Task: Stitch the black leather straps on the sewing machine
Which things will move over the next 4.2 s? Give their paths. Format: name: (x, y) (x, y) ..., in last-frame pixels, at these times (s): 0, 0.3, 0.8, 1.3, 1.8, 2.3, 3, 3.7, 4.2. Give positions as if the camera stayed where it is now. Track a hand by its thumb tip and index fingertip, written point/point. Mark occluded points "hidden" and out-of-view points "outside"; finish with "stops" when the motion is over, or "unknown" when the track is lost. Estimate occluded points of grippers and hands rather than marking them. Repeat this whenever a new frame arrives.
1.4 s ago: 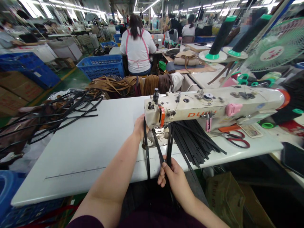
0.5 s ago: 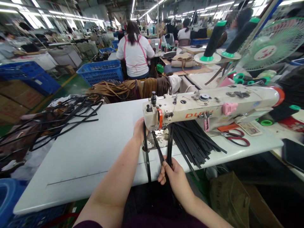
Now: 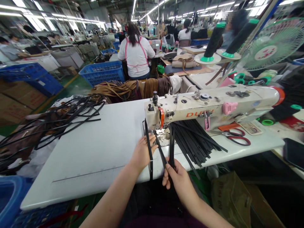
black leather strap: (161, 151) (160, 152) (158, 142) (156, 136) hidden hidden hidden hidden hidden
black leather strap: (171, 155) (173, 159) (175, 159) (175, 159) (174, 159) (173, 159) (163, 158) (162, 157) (161, 154)
black leather strap: (173, 155) (176, 159) (179, 159) (178, 159) (178, 159) (176, 159) (168, 159) stops
left hand: (155, 144)/(157, 138) (155, 143)/(158, 138) (155, 143)/(158, 137) (155, 143)/(157, 138) (155, 142)/(156, 136) (150, 136)/(153, 133) (154, 124)/(153, 121) (151, 125)/(152, 123) (150, 130)/(152, 129)
right hand: (165, 161)/(165, 160) (174, 163)/(169, 166) (175, 168)/(170, 167) (174, 168)/(170, 169) (173, 168)/(169, 171) (171, 171)/(169, 173) (167, 169)/(167, 159) (165, 167)/(166, 160) (166, 166)/(166, 160)

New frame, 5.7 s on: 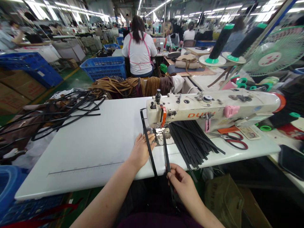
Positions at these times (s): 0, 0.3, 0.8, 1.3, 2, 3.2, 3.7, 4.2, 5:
black leather strap: (168, 161) (168, 161) (167, 162) (162, 160) (162, 160) (160, 150) (160, 150) (159, 147) hidden
left hand: (153, 142)/(156, 137) (154, 142)/(156, 136) (153, 139)/(154, 134) (152, 123)/(152, 120) (154, 122)/(151, 114) (152, 121)/(153, 118) (156, 144)/(157, 137) stops
right hand: (166, 170)/(165, 167) (168, 168)/(165, 166) (167, 169)/(164, 166) (164, 168)/(163, 157) (162, 164)/(161, 157) unknown

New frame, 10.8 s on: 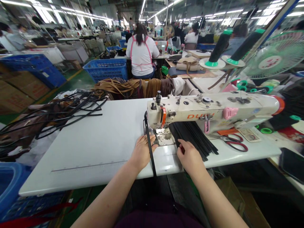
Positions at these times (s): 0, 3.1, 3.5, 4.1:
black leather strap: hidden hidden (160, 150) (157, 139)

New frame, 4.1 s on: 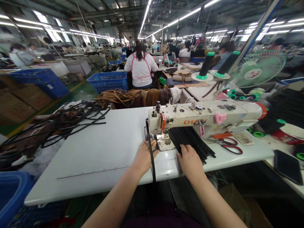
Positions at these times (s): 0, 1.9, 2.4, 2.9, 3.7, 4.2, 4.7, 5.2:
black leather strap: hidden (161, 157) (161, 156) (161, 156) (159, 155) (157, 146) hidden hidden
right hand: (180, 153)/(181, 146) (164, 160)/(160, 153) (163, 159)/(160, 152) (163, 161)/(161, 152) (179, 146)/(180, 143) (180, 146)/(179, 141) (179, 150)/(176, 145) (175, 157)/(174, 165)

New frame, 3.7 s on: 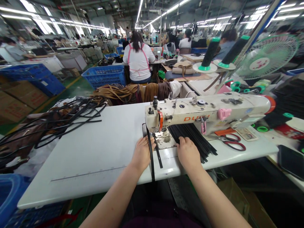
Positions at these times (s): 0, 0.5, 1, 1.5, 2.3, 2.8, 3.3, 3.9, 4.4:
black leather strap: (158, 153) (156, 143) hidden hidden hidden hidden hidden hidden hidden
black leather strap: hidden hidden (179, 159) (178, 163) (161, 158) (160, 157) (160, 156) (159, 158) (157, 147)
left hand: (153, 143)/(156, 140) (153, 143)/(157, 140) (153, 143)/(156, 140) (152, 141)/(155, 139) (153, 126)/(152, 124) (151, 126)/(151, 124) unknown
right hand: (179, 144)/(180, 140) (179, 143)/(178, 138) (179, 148)/(176, 142) (175, 156)/(173, 164) (162, 161)/(158, 151) (161, 159)/(157, 150) (161, 160)/(159, 150) (175, 148)/(174, 145) (182, 146)/(180, 142)

